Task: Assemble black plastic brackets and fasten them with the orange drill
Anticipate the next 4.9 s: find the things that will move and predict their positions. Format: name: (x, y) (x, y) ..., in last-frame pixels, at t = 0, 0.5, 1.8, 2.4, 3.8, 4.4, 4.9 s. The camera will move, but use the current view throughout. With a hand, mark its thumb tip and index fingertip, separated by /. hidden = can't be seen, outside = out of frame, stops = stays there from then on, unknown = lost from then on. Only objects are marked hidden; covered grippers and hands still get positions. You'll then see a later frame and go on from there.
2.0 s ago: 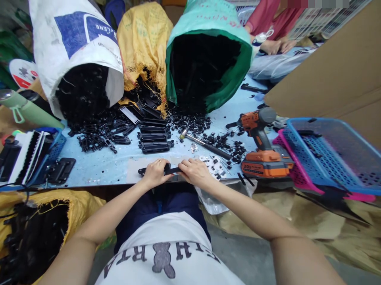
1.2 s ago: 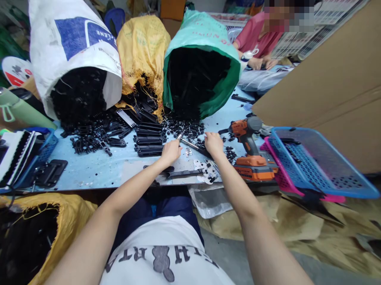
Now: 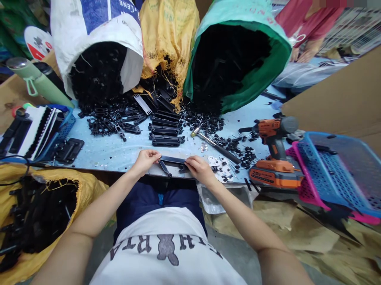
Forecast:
black plastic folding bracket: (173, 163) (172, 162) (178, 165) (182, 165) (167, 157) (163, 146) (166, 144)
black plastic folding bracket: hidden hidden hidden hidden hidden (179, 128) (179, 151)
left hand: (163, 154)/(159, 155) (155, 152)/(154, 153) (165, 165)/(163, 169) (180, 173)/(181, 157) (179, 169)/(176, 153) (159, 134)/(152, 125) (139, 148)/(138, 142)
right hand: (186, 164)/(183, 163) (187, 164)/(183, 163) (162, 162)/(157, 155) (189, 174)/(189, 158) (165, 123)/(165, 122) (176, 128)/(178, 115) (175, 159)/(175, 148)

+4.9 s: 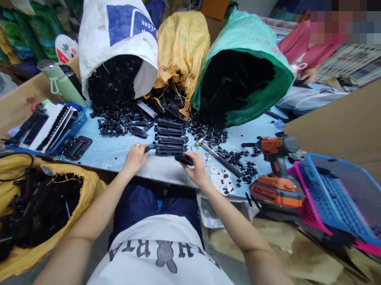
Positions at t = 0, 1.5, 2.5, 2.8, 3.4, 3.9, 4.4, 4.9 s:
black plastic folding bracket: (185, 159) (170, 163) (173, 165) (173, 166) (173, 168) (172, 169) (171, 167) (183, 176)
left hand: (145, 152)/(145, 147) (163, 165)/(160, 155) (160, 165)/(161, 159) (160, 166)/(161, 159) (163, 164)/(162, 157) (164, 166)/(163, 160) (170, 168)/(170, 161) (176, 173)/(179, 167)
right hand: (180, 166)/(181, 156) (174, 180)/(177, 171) (175, 173)/(179, 170) (174, 173)/(179, 170) (175, 171)/(180, 168) (214, 126)/(212, 121) (207, 125)/(203, 121) (191, 185)/(196, 178)

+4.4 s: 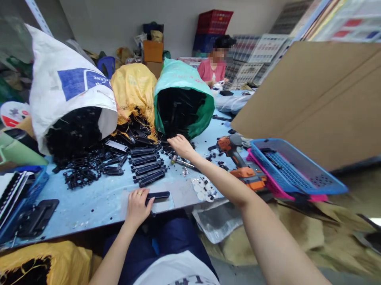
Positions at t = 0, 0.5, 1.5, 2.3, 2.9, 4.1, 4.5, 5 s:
black plastic folding bracket: (155, 196) (169, 201) (165, 204) (167, 198) (167, 198) (157, 200) (161, 202) (162, 201)
left hand: (153, 198)/(151, 191) (159, 200)/(161, 193) (170, 212)/(165, 197) (172, 158)/(172, 158) (136, 193)/(138, 191) (140, 201)/(142, 196) (152, 211)/(147, 216) (149, 211)/(145, 217)
right hand: (171, 146)/(168, 143) (177, 207)/(180, 198) (174, 206)/(176, 199) (187, 173)/(186, 171) (184, 160)/(182, 158) (172, 207)/(166, 196) (142, 206)/(134, 198) (148, 205)/(137, 197)

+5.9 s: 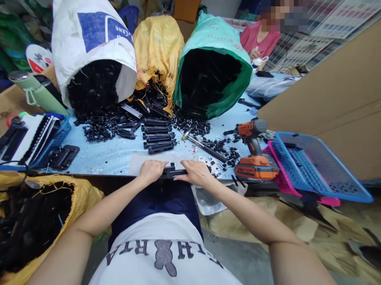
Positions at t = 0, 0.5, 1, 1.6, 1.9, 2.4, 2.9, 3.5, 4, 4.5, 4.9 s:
orange cordless drill: (254, 149) (254, 149) (254, 149) (254, 149) (254, 149) (254, 149) (254, 149) (254, 149) (254, 149) (256, 147) (231, 123)
black plastic folding bracket: (171, 171) (175, 176) (190, 201) (150, 162) stops
left hand: (167, 162)/(159, 167) (169, 170)/(161, 175) (184, 207)/(192, 180) (174, 129)/(165, 125) (169, 128)/(164, 122) (169, 132)/(164, 126) stops
right hand: (176, 176)/(183, 168) (184, 185)/(192, 175) unknown

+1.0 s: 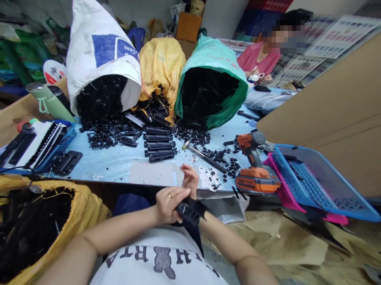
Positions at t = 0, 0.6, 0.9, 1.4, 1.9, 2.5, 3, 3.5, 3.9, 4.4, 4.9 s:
orange cordless drill: (254, 161) (254, 161) (254, 161) (254, 161) (254, 161) (254, 161) (254, 161) (255, 159) (229, 135) (168, 111) (166, 117)
black plastic folding bracket: (188, 212) (149, 170) stops
left hand: (182, 218)/(190, 190) (174, 139)/(166, 134) (170, 137)/(164, 132) (170, 141)/(165, 135) stops

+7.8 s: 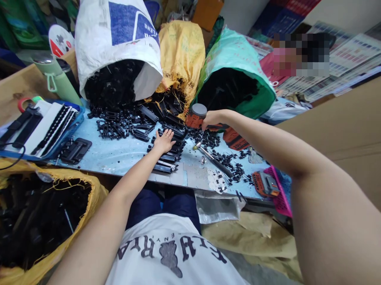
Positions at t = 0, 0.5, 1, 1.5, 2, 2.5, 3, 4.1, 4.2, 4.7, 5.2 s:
orange cordless drill: (215, 125) (215, 132) (213, 139) (212, 151) (209, 162) (261, 171) (260, 169) (269, 172) stops
black plastic folding bracket: (163, 164) (163, 164) (163, 164) (163, 164) (163, 164) (163, 164) (163, 164) (163, 164) (163, 164) (166, 159) (185, 177)
black plastic folding bracket: (161, 169) (161, 169) (161, 169) (161, 169) (161, 169) (161, 169) (161, 169) (161, 169) (161, 169) (163, 167) (189, 184)
left hand: (175, 141)/(175, 133) (174, 140)/(175, 133) (179, 160)/(173, 147) (173, 172)/(172, 154) (172, 173)/(171, 156) (174, 172)/(171, 154) (176, 169)/(173, 165) (161, 165)/(154, 168) (160, 164)/(154, 167) (165, 166)/(156, 168) (193, 198)/(189, 189)
right hand: (198, 132)/(203, 130) (200, 141)/(201, 138) (199, 148)/(200, 147) (200, 159)/(195, 156) (198, 173)/(194, 169) (239, 162)/(240, 154) (250, 157)/(254, 157) (219, 161)/(222, 161) (183, 169)/(189, 168) (171, 167)/(172, 170) (188, 165)/(192, 168)

